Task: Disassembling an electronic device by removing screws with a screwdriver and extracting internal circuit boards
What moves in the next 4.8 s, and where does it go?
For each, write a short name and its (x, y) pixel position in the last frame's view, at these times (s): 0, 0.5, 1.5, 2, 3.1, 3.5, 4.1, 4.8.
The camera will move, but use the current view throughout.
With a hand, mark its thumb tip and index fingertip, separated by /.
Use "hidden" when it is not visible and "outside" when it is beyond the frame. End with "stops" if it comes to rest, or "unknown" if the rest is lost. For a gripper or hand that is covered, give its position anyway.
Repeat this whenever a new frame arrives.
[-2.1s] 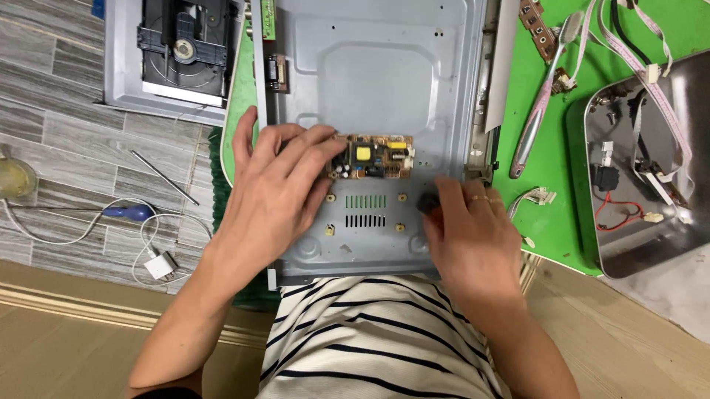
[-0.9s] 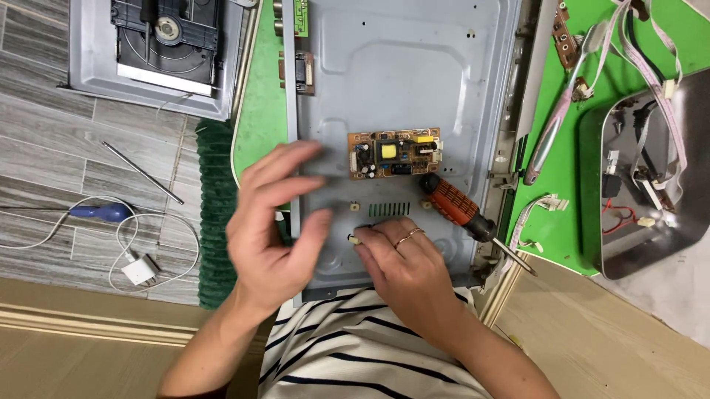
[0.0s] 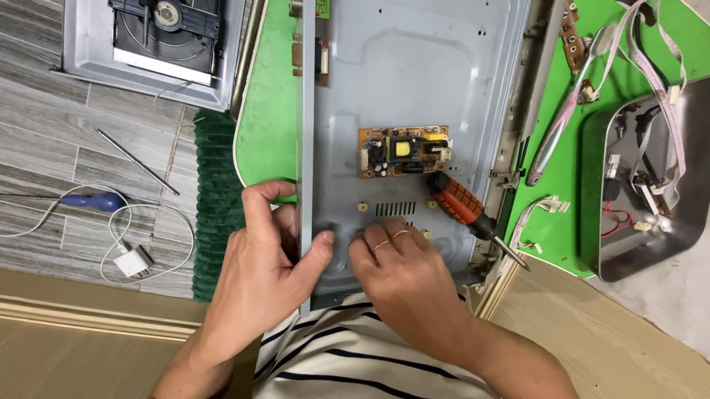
small brown power circuit board: (404, 152) (404, 152) (404, 152) (404, 152) (404, 152) (404, 152) (410, 152) (409, 226)
orange and black screwdriver: (468, 213) (468, 213) (468, 213) (468, 213) (468, 213) (508, 241) (581, 294) (515, 298)
left hand: (327, 238)/(291, 199) (320, 228)/(289, 192) (322, 229)/(291, 187) (320, 229)/(288, 188) (321, 230)/(286, 189) (329, 235)/(285, 190) (408, 181)/(425, 131) (405, 249)/(426, 204)
right hand: (373, 252)/(364, 246) (364, 247)/(364, 226) (364, 244)/(367, 231) (359, 235)/(364, 233) (366, 203)/(370, 196) (421, 205)/(433, 166) (572, 267)/(593, 258) (494, 286)/(514, 265)

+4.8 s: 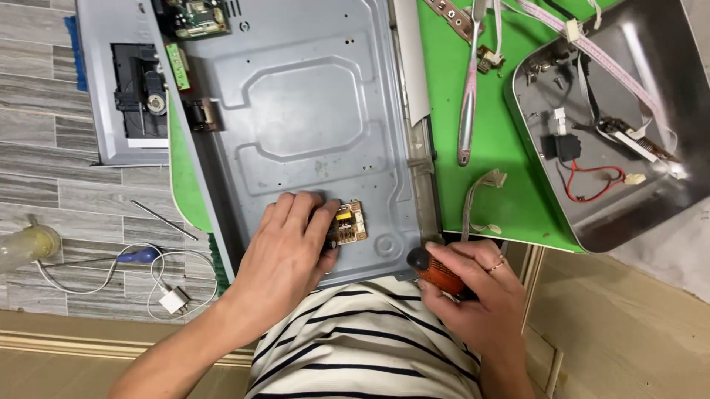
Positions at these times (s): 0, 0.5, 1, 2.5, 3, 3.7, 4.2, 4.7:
small brown power circuit board: (331, 227) (333, 226) (335, 223) (315, 225) (319, 225) stops
orange and black screwdriver: (453, 282) (448, 279) (448, 277) (615, 164) (588, 90) (677, 80) (630, 79) (632, 98)
left hand: (331, 249)/(333, 203) (331, 250)/(333, 201) (336, 248)/(337, 197) (289, 251)/(292, 193) (293, 249)/(294, 198) (292, 252)/(297, 197) (290, 248)/(292, 200) (289, 246)/(291, 197)
right hand: (426, 272)/(432, 247) (425, 268)/(428, 243) (429, 268)/(429, 242) (605, 169)/(607, 123) (595, 108)/(600, 104) (624, 79)/(620, 78) (586, 74)/(570, 68) (581, 93)/(583, 73)

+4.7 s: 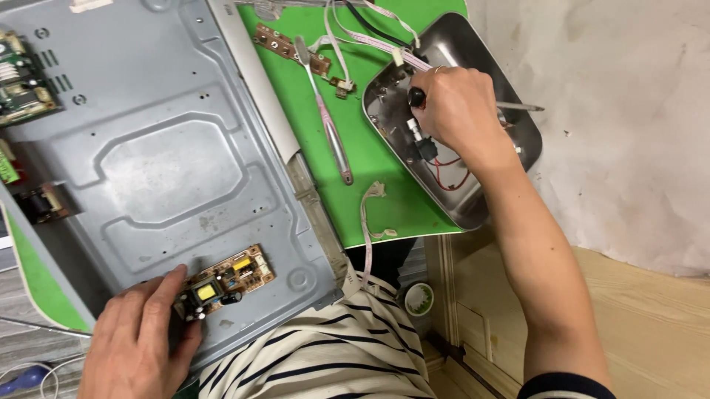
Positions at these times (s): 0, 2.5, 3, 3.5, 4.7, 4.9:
small brown power circuit board: (226, 283) hidden hidden (232, 268) (215, 281) (210, 282)
orange and black screwdriver: (460, 102) (427, 158) (437, 133) (413, 122) (500, 251) (324, 289)
right hand: (424, 105)/(420, 90) (422, 158)/(422, 150) (431, 135)/(436, 123) (414, 127)/(398, 109) (450, 234)/(451, 233) (330, 296)/(305, 284)

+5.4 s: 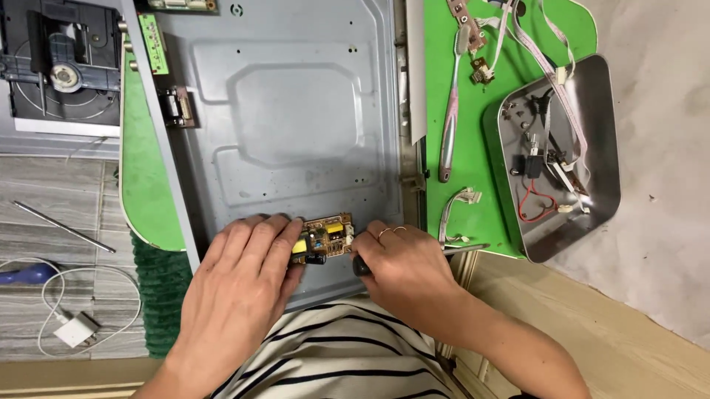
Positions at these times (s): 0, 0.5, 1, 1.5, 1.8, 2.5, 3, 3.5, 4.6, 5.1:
small brown power circuit board: (312, 241) (308, 242) (311, 244) (312, 243) (312, 244) (310, 245) (310, 252) stops
orange and black screwdriver: (383, 263) (381, 252) (499, 319) (465, 310) (466, 309) (412, 338) (405, 343) (430, 336) (426, 341) (414, 337)
left hand: (301, 261)/(297, 217) (297, 263)/(294, 220) (298, 266)/(295, 224) (300, 263)/(296, 223) (299, 264)/(297, 222) (296, 266)/(296, 224) (296, 273)/(295, 230) stops
right hand: (370, 270)/(365, 254) (359, 255)/(374, 248) (592, 370)/(521, 339) (523, 360)/(455, 327) (529, 361)/(461, 329) (411, 381)/(407, 335) (426, 374)/(384, 363) (464, 343)/(427, 344) (428, 384)/(428, 359) (455, 360)/(419, 336)

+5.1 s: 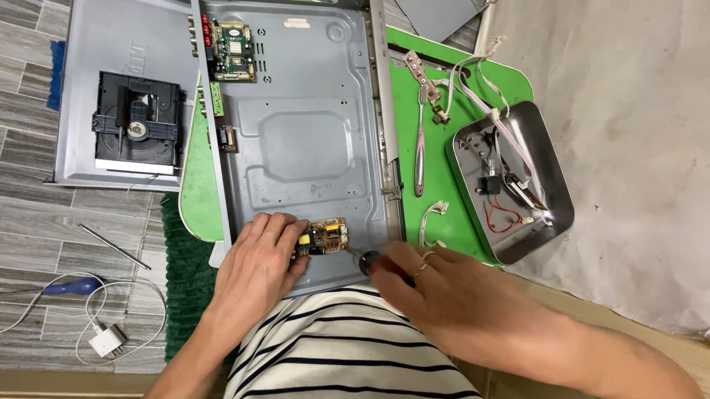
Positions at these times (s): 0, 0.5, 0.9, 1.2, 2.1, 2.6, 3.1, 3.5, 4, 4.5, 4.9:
left hand: (302, 257)/(303, 220) (304, 256)/(304, 220) (305, 256)/(304, 220) (306, 255)/(304, 220) (305, 255)/(304, 220) (304, 256)/(303, 220) (305, 255)/(302, 219) (305, 256)/(302, 220) (301, 258)/(299, 217) (280, 265)/(274, 222) (283, 262)/(275, 222)
right hand: (414, 286)/(385, 264) (392, 285)/(394, 254) (376, 297)/(411, 267) (390, 292)/(393, 270) (391, 286)/(385, 245) (391, 288)/(394, 261) (412, 288)/(393, 268) (403, 280)/(390, 265) (385, 283)/(390, 269) (383, 274)/(397, 270) (373, 295)/(396, 281)

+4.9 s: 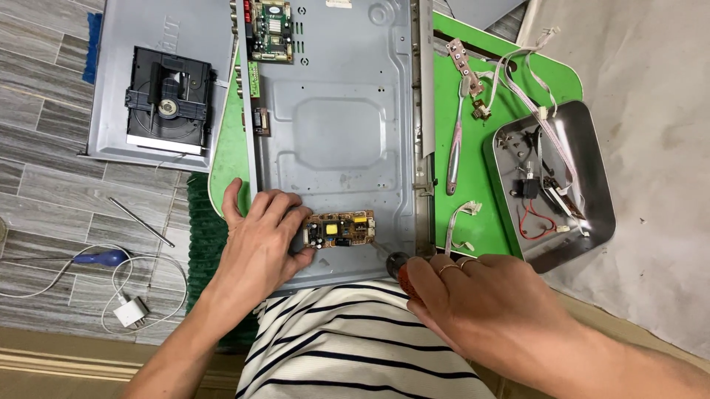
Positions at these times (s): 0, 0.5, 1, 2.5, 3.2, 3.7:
orange and black screwdriver: (407, 274) (415, 267) (417, 268) (581, 289) (618, 296) (520, 294)
left hand: (310, 252)/(305, 211) (309, 252)/(306, 214) (309, 252)/(304, 214) (510, 169)/(509, 168) (538, 119)/(543, 114) (444, 252)/(443, 247)
right hand: (407, 295)/(432, 282) (415, 293)/(440, 272) (414, 290)/(437, 273) (616, 309)/(604, 289) (645, 320)/(629, 298) (556, 317)/(541, 289)

